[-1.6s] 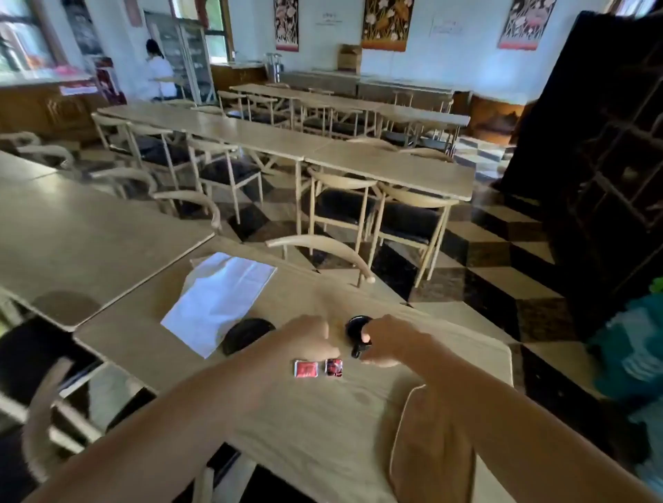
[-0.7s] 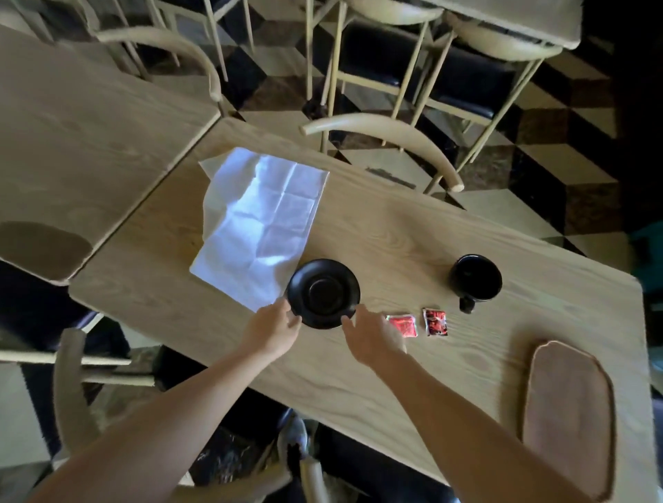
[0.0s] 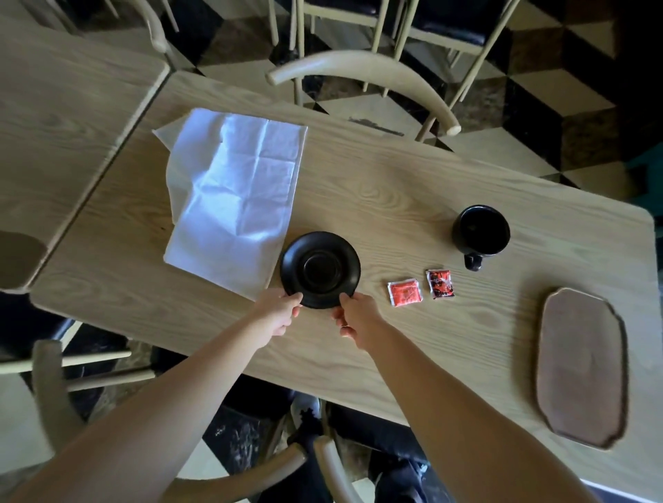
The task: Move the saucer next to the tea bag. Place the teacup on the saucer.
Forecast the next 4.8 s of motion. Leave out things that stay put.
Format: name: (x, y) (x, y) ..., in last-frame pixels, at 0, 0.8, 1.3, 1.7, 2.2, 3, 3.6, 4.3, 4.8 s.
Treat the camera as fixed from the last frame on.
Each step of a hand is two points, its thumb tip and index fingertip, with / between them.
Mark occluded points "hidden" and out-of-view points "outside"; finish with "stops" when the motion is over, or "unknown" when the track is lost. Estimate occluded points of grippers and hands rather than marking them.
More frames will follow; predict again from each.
black saucer: (320, 270) (495, 319) (527, 334) (489, 333) (486, 331) (495, 338) stops
black teacup: (481, 231) (481, 231) (481, 231) (481, 231) (481, 231) (481, 231) (487, 234) (536, 311) (525, 333)
left hand: (300, 295)/(296, 305) (473, 353)/(471, 362) (508, 366)/(504, 373) (476, 363)/(473, 372) (475, 359)/(468, 371) (463, 263)/(450, 213) (475, 264)/(471, 227) (512, 338)/(516, 301) (509, 361)/(505, 322)
right hand: (343, 299)/(336, 304) (528, 362)/(521, 372) (561, 381)/(553, 385) (522, 374)/(515, 377) (521, 370)/(510, 376) (508, 273)/(522, 245) (484, 264)/(503, 233) (538, 349)/(550, 310) (521, 368)/(536, 327)

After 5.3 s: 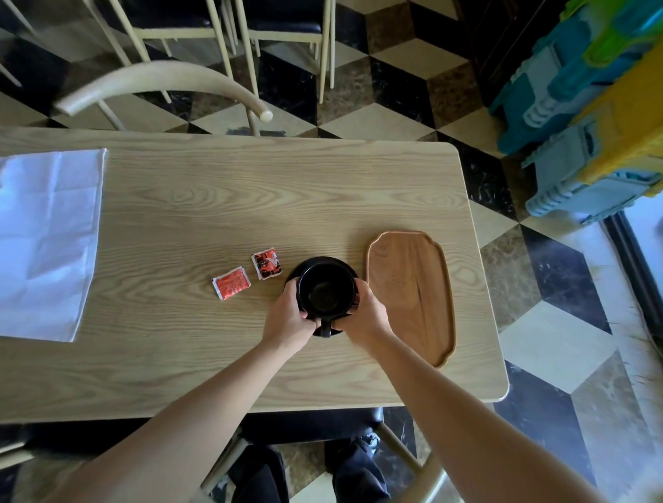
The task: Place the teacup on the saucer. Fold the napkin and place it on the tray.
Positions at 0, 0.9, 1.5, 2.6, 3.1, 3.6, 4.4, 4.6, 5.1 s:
white cloth napkin: (47, 244) (47, 244) (47, 244) (47, 244) (52, 244) (11, 231) (87, 192) (61, 155) (7, 140)
left hand: (321, 318)/(311, 279) (287, 322)/(280, 275) (114, 302)/(109, 268) (31, 366)/(31, 341) (33, 349)/(19, 320) outside outside outside outside
right hand: (329, 322)/(344, 283) (368, 311)/(367, 273) (193, 277)/(188, 259) (60, 359)/(65, 337) (71, 356)/(66, 351) outside (70, 32)/(71, 58) outside (43, 22)/(38, 32)

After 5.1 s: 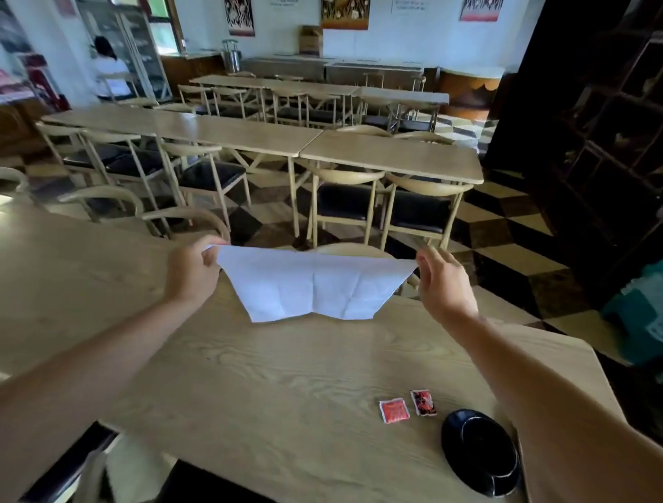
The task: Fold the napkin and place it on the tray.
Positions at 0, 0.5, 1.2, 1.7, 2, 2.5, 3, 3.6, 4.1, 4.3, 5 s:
white cloth napkin: (315, 283) (316, 400) (313, 389) (316, 390) (316, 389) (315, 380) (313, 381) (316, 388) (317, 390) (317, 390) (314, 385)
left hand: (213, 249)/(222, 245) (226, 451)/(232, 456) (239, 353)/(240, 356) (249, 342)/(247, 347) (253, 341)/(248, 346) (248, 377)/(242, 388) (244, 417)/(235, 415) (282, 407)/(277, 384) (275, 407)/(267, 379) (275, 407)/(267, 378) (270, 407)/(259, 380)
right hand: (428, 261)/(422, 263) (412, 435)/(404, 425) (393, 353)/(388, 354) (383, 342)/(380, 342) (379, 341)/(381, 343) (362, 382)/(377, 367) (392, 417)/(386, 414) (312, 398)/(318, 375) (355, 398)/(363, 372) (357, 393)/(375, 370) (353, 354)/(356, 359)

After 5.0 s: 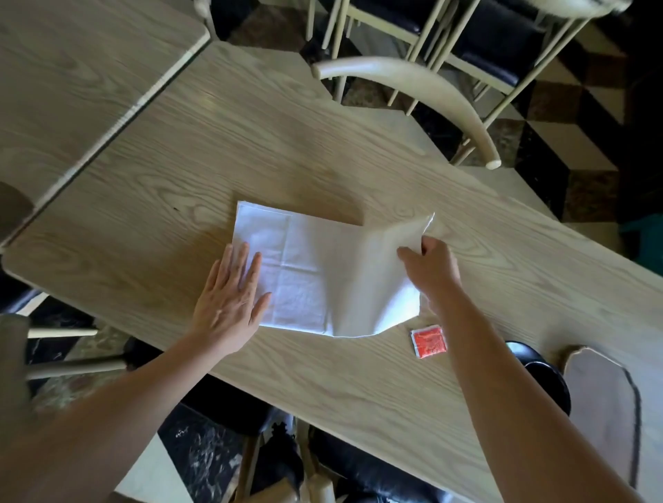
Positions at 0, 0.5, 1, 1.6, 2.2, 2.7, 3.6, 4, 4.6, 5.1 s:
white cloth napkin: (329, 273) (279, 265) (265, 268) (277, 261) (281, 271) (284, 270) (282, 281) (294, 267) (295, 286) (294, 288)
left hand: (267, 295)/(253, 255) (235, 301)/(220, 269) (202, 275)/(195, 271) (280, 267)/(267, 261) (221, 292)/(223, 297) (268, 279)/(269, 246) (251, 229)/(261, 220) (252, 228)/(265, 222) (272, 299)/(263, 300) (275, 288)/(273, 252)
right hand: (402, 252)/(404, 260) (287, 230)/(284, 233) (249, 259)/(254, 252) (258, 313)/(274, 283) (313, 351)/(299, 323) (270, 280)/(279, 245) (333, 234)/(333, 227) (355, 240)/(342, 234) (350, 311)/(333, 302) (277, 278)/(284, 248)

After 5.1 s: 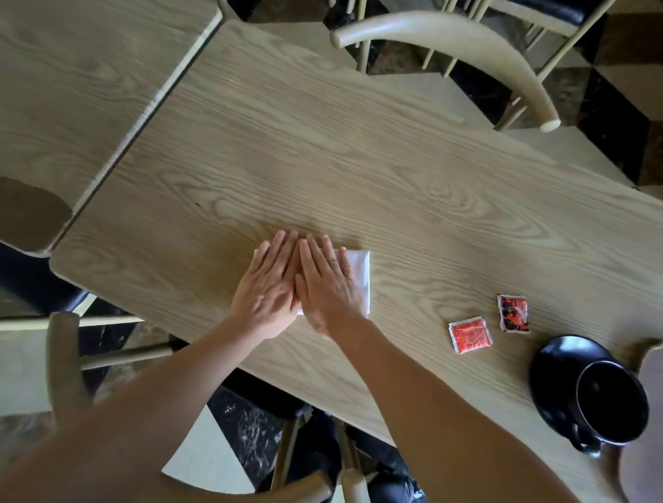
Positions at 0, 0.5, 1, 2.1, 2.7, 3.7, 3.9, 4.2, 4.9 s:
white cloth napkin: (319, 281) (310, 280) (322, 289) (328, 331) (350, 320) (362, 329) (364, 331) (365, 328) (358, 328)
left hand: (299, 281)/(296, 244) (285, 279)/(274, 241) (282, 301)/(286, 272) (297, 282)/(306, 267) (319, 288)/(333, 269) (350, 331)/(347, 287) (357, 333)/(351, 284) (358, 336)/(355, 288) (342, 337)/(343, 288)
right hand: (300, 271)/(307, 240) (325, 278)/(345, 242) (341, 289)/(369, 264) (351, 274)/(337, 262) (378, 281)/(363, 272) (345, 305)/(357, 279) (313, 324)/(343, 283) (305, 336)/(349, 285) (321, 328)/(364, 284)

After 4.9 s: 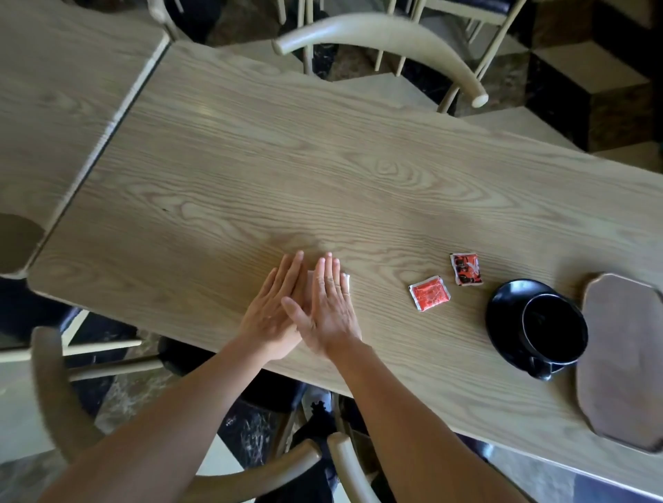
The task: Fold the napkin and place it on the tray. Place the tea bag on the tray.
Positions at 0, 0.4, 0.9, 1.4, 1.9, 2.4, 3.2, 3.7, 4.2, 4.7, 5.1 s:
white cloth napkin: (321, 296) (314, 306) (409, 343) outside outside (645, 324) stops
bright red tea bag packet: (429, 294) (429, 294) (429, 294) (429, 294) (429, 294) (429, 294) (429, 294) (429, 294) (429, 294) (434, 291) (450, 312)
red and black tea bag packet: (466, 269) (466, 269) (466, 269) (466, 269) (466, 269) (466, 269) (466, 269) (466, 269) (466, 269) (455, 267) (478, 288)
left hand: (313, 311)/(307, 265) (306, 307)/(296, 282) (417, 306)/(392, 317) outside outside (626, 304)/(613, 302) outside (534, 322)/(526, 320) (441, 314)/(437, 304) (425, 300)/(422, 282) (451, 315)/(450, 313)
right hand: (285, 297)/(325, 258) (327, 299)/(332, 263) (423, 319)/(426, 325) outside outside outside outside (660, 302)/(634, 295) (523, 289)/(501, 283) (470, 274)/(463, 261) (500, 295)/(484, 296)

